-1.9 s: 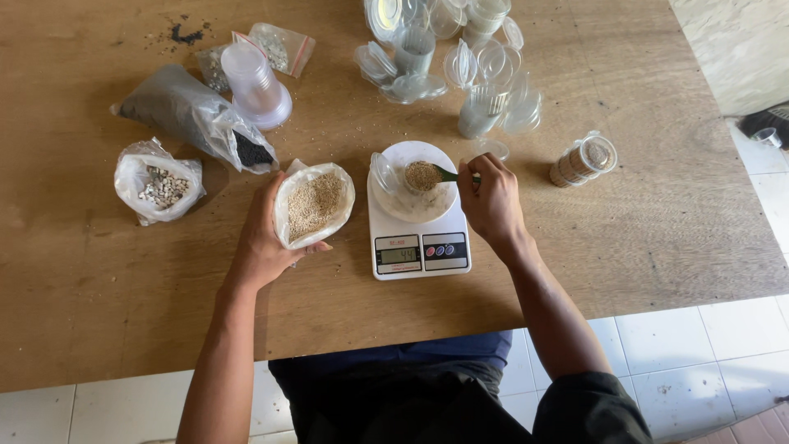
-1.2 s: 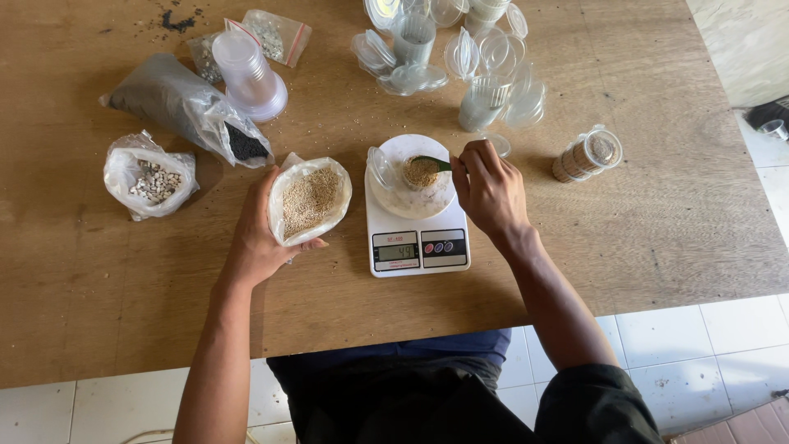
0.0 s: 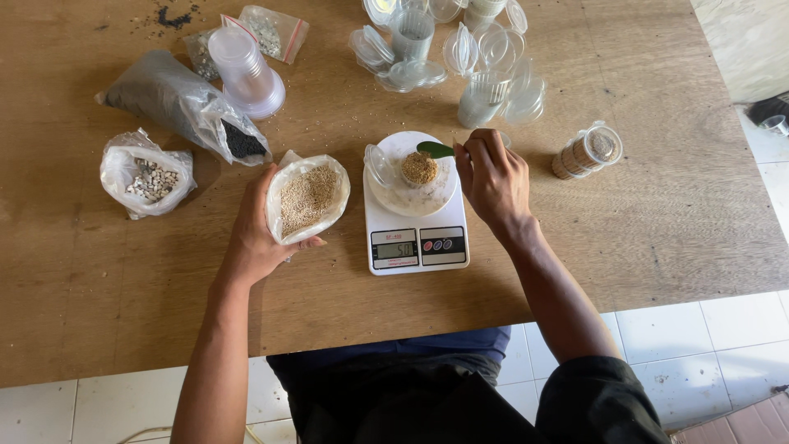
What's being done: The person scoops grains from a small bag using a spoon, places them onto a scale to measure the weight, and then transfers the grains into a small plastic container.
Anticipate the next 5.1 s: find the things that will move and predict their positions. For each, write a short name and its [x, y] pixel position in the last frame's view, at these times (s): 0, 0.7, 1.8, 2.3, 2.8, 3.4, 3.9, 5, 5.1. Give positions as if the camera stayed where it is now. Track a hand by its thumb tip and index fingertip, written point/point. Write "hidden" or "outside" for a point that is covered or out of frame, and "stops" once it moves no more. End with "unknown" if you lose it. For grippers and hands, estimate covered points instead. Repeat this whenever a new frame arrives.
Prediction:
green plastic spoon: [441, 150] [416, 148] [305, 205] stops
left hand: [325, 245]/[273, 160] [322, 242]/[270, 164] [304, 263]/[226, 161] [399, 261]/[396, 225] [429, 217]/[403, 162] [431, 192]/[390, 111] [435, 176]/[401, 96] [431, 197]/[408, 138] [437, 203]/[413, 134]
right hand: [462, 143]/[467, 160] [441, 133]/[442, 149] [309, 192]/[300, 166] [420, 162]/[414, 141] [433, 187]/[439, 141] [425, 135]/[430, 118] [450, 139]/[438, 131] [430, 145]/[435, 155] [433, 145]/[437, 155]

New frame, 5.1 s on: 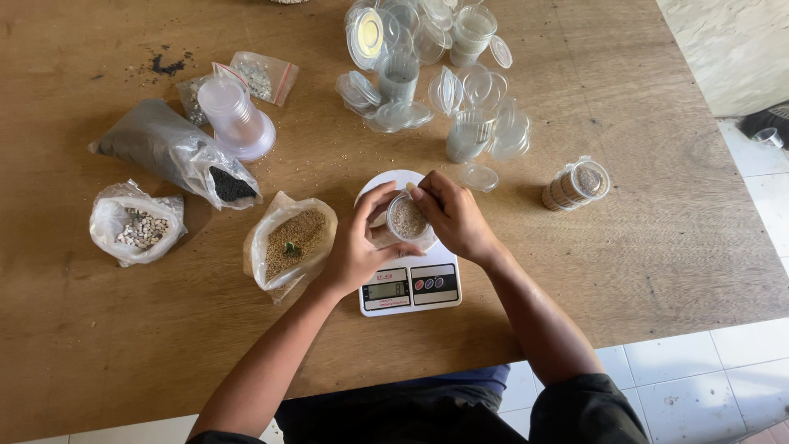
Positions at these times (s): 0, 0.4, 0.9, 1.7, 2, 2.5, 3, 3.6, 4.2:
left hand: [419, 251]/[394, 183] [395, 212]/[402, 205] [386, 212]/[397, 212] [393, 211]/[401, 210] [393, 214]/[397, 193] [409, 233]/[394, 186] [411, 236]/[394, 186] [381, 210]/[390, 190] [416, 244]/[401, 190]
right hand: [415, 190]/[420, 199] [405, 200]/[414, 209] [404, 203]/[416, 223] [410, 195]/[425, 222] [412, 192]/[425, 221] [414, 190]/[426, 220] [419, 189]/[427, 216] [411, 197]/[426, 225] [417, 192]/[427, 218]

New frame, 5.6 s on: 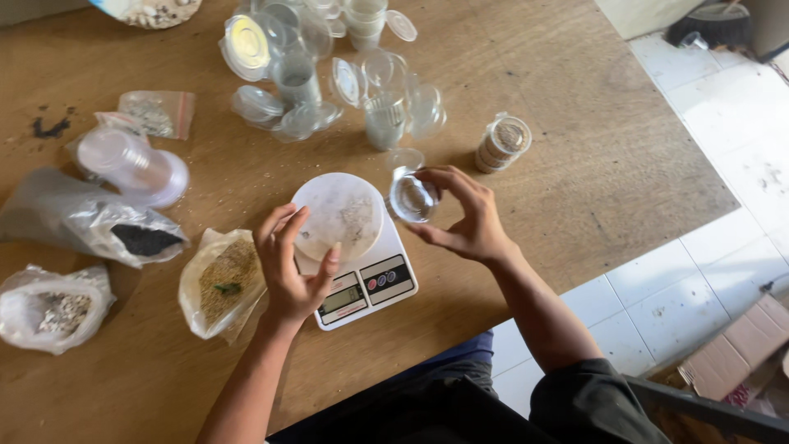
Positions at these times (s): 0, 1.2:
small clear lidded cup of grains: [414, 197] [522, 184]
right hand: [404, 229]/[415, 177] [515, 204]/[523, 177]

